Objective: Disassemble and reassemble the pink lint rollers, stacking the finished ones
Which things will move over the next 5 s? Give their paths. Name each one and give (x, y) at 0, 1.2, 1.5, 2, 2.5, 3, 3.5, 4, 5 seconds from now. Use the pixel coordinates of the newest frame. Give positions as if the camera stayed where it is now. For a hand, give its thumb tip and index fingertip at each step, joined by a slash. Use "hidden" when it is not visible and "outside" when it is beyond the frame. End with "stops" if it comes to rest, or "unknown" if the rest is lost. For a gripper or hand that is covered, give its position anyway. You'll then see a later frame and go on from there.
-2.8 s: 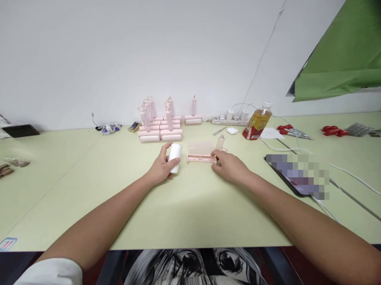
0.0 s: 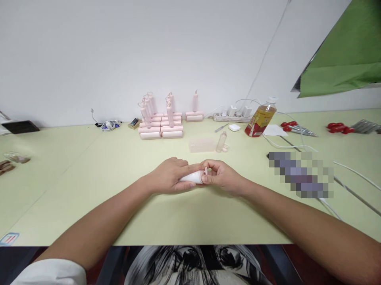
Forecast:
white adhesive roll: (190, 177) (189, 172) (181, 160) (178, 161) (174, 159) (178, 162) (180, 165) (181, 165) (172, 156)
pink roller frame: (205, 173) (200, 170) (187, 166) (185, 165) (181, 162) (185, 165) (187, 167) (187, 168) (180, 158)
clear roller handle tube: (221, 142) (221, 142) (221, 142) (223, 138) (196, 167) (199, 171) (203, 173) (205, 174) (197, 162)
left hand: (195, 186)/(203, 169) (192, 180)/(199, 163) (186, 164)/(184, 149) (182, 154)/(183, 153) (181, 154)/(183, 151) (185, 159)/(186, 154) (190, 162)/(188, 157) (191, 162)/(188, 159) (182, 154)/(179, 151)
right hand: (201, 181)/(205, 175) (199, 173)/(192, 166) (217, 149)/(216, 146) (217, 149)/(216, 138) (205, 177)/(196, 174) (204, 174)/(197, 170) (206, 176)/(197, 173) (205, 178)/(195, 170) (220, 148)/(219, 139)

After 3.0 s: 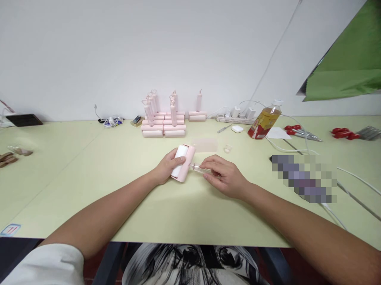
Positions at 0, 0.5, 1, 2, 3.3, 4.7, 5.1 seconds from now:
white adhesive roll: (179, 161) (181, 163) (182, 164) (174, 155) (178, 159) (178, 158) (187, 153)
pink roller frame: (186, 164) (188, 167) (189, 168) (181, 157) (185, 162) (185, 162) (189, 162)
clear roller handle tube: (202, 170) (206, 173) (208, 174) (199, 161) (203, 167) (204, 171) (188, 182)
pink handle cap with heart loop: (227, 149) (227, 149) (227, 149) (228, 147) (225, 173) (223, 181) (186, 205)
left hand: (187, 158)/(187, 154) (191, 161)/(189, 157) (192, 161)/(190, 158) (184, 153)/(181, 150) (188, 156)/(184, 150) (183, 161)/(188, 149) (182, 158)/(183, 144)
right hand: (206, 174)/(198, 169) (207, 176)/(198, 172) (206, 178)/(197, 170) (222, 148)/(221, 139) (229, 153)/(221, 175) (215, 153)/(213, 139) (213, 157)/(210, 148)

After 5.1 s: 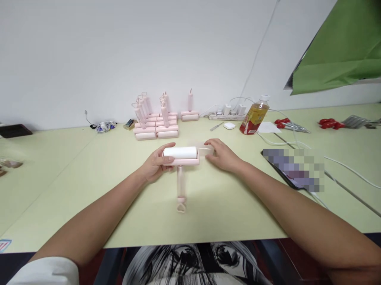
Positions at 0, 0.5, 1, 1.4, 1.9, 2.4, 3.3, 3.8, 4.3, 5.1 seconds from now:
white adhesive roll: (180, 153) (190, 163) (187, 161) (190, 163) hidden hidden hidden hidden hidden hidden
pink roller frame: (182, 162) (186, 171) (182, 169) (184, 171) (186, 167) (193, 151) (190, 119) stops
clear roller handle tube: (181, 182) (172, 187) (167, 181) (169, 184) (171, 179) (196, 146) (193, 105) stops
pink handle cap with heart loop: (181, 205) (160, 205) (154, 194) (154, 196) (158, 193) (196, 139) (194, 95) stops
translucent roller cover: (202, 150) (194, 150) (192, 153) (190, 162) (189, 161) (193, 156) (190, 122) stops
translucent roller cover: hidden hidden hidden hidden hidden hidden (164, 125) (164, 125) (173, 134) (191, 154)
pink roller frame: hidden hidden hidden hidden hidden hidden (166, 123) (166, 123) (176, 131) (198, 147)
clear roller handle with pink loop: hidden hidden hidden hidden hidden hidden hidden (165, 110) (173, 114) (216, 127)
left hand: (175, 159)/(176, 145) (184, 160)/(182, 154) (182, 156)/(179, 149) (184, 158)/(178, 148) (182, 152)/(182, 160) (179, 154)/(182, 158) (190, 166)/(189, 166) (189, 166)/(189, 166) (189, 166)/(189, 166) (190, 161)/(186, 155)
right hand: (207, 156)/(204, 146) (202, 153)/(199, 151) (199, 160)/(197, 153) (195, 169)/(190, 160) (196, 166)/(194, 150) (200, 154)/(196, 148) (197, 116)/(197, 116) (166, 120)/(169, 118) (171, 129)/(176, 129) (198, 135)/(199, 142)

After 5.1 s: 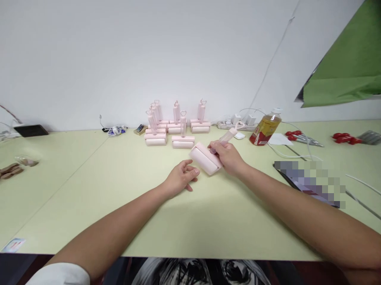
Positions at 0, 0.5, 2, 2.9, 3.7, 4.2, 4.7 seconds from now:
pink lint roller: (183, 142) (183, 142) (171, 140) (171, 148) stops
translucent roller cover: (203, 162) (187, 159) (218, 147) stops
white adhesive roll: (204, 162) (217, 151) (213, 155) (191, 151) (203, 167) (200, 160) (195, 159)
pink roller frame: (209, 156) (227, 149) (223, 153) (200, 156) (207, 179) (206, 175) (204, 184)
clear roller handle with pink loop: (228, 137) (252, 140) (245, 143) (225, 160) (218, 204) (214, 201) (217, 210)
left hand: (201, 170)/(195, 163) (191, 160)/(183, 157) (184, 145)/(183, 145) (197, 154)/(196, 159) (205, 173)/(201, 173) (201, 164)/(196, 167) (198, 168)/(188, 158)
right hand: (210, 143)/(210, 150) (238, 137)/(233, 143) (229, 142)/(228, 148) (215, 168)/(210, 156) (214, 171)/(216, 163) (211, 168)/(214, 161) (211, 163)/(207, 149)

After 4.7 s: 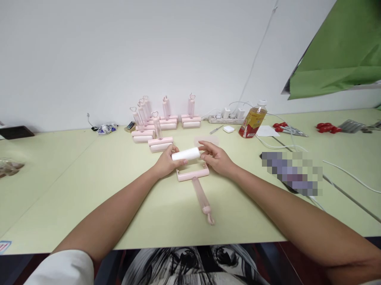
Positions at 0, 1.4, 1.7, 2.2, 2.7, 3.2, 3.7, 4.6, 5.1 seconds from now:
white adhesive roll: (186, 154) (189, 155) (187, 154) (189, 153) (189, 154) (189, 154) (189, 155) (188, 156) (214, 133)
left hand: (188, 163)/(178, 154) (185, 153)/(174, 148) (191, 160)/(183, 150) (183, 154)/(175, 147) (181, 150)/(176, 148) (183, 154)/(174, 147) (185, 157)/(178, 152) (184, 150)/(175, 151) (183, 152)/(175, 151)
right hand: (201, 158)/(198, 144) (197, 162)/(193, 156) (196, 164)/(191, 154) (201, 156)/(197, 146) (200, 157)/(196, 150) (200, 156)/(197, 151) (201, 159)/(197, 153) (201, 158)/(196, 152) (225, 132)/(223, 133)

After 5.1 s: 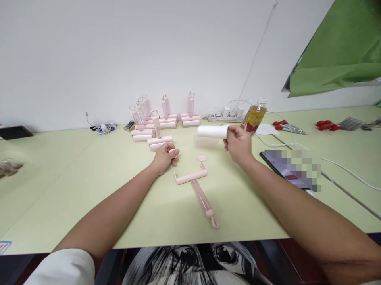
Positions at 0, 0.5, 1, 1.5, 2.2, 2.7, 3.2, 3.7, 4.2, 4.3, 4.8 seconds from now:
white adhesive roll: (213, 131) (230, 136) (228, 135) (226, 133) stops
pink roller frame: (192, 177) (192, 177) (192, 177) (192, 177) (192, 177) (192, 177) (192, 177) (195, 175) (193, 173) (192, 171) (193, 161)
round pink end cap: (173, 152) (179, 154) (184, 155) (189, 158) (199, 153) (206, 151) (203, 154) (203, 154) (203, 154) (203, 154) hidden
round pink end cap: (202, 158) (202, 158) (202, 158) (202, 158) (207, 154) (211, 151) (210, 152) (210, 152) hidden hidden hidden
left hand: (182, 150)/(174, 150) (183, 156)/(181, 155) (183, 160)/(185, 158) (180, 158)/(186, 155) (183, 158)/(184, 156) (183, 158)/(184, 157) (181, 156)/(183, 155) (199, 178)/(192, 177) (195, 174)/(187, 179) (193, 171)/(186, 177) (192, 166)/(190, 160)
right hand: (225, 130)/(223, 131) (236, 127)/(234, 130) (236, 122)/(234, 134) (236, 124)/(235, 131) unknown

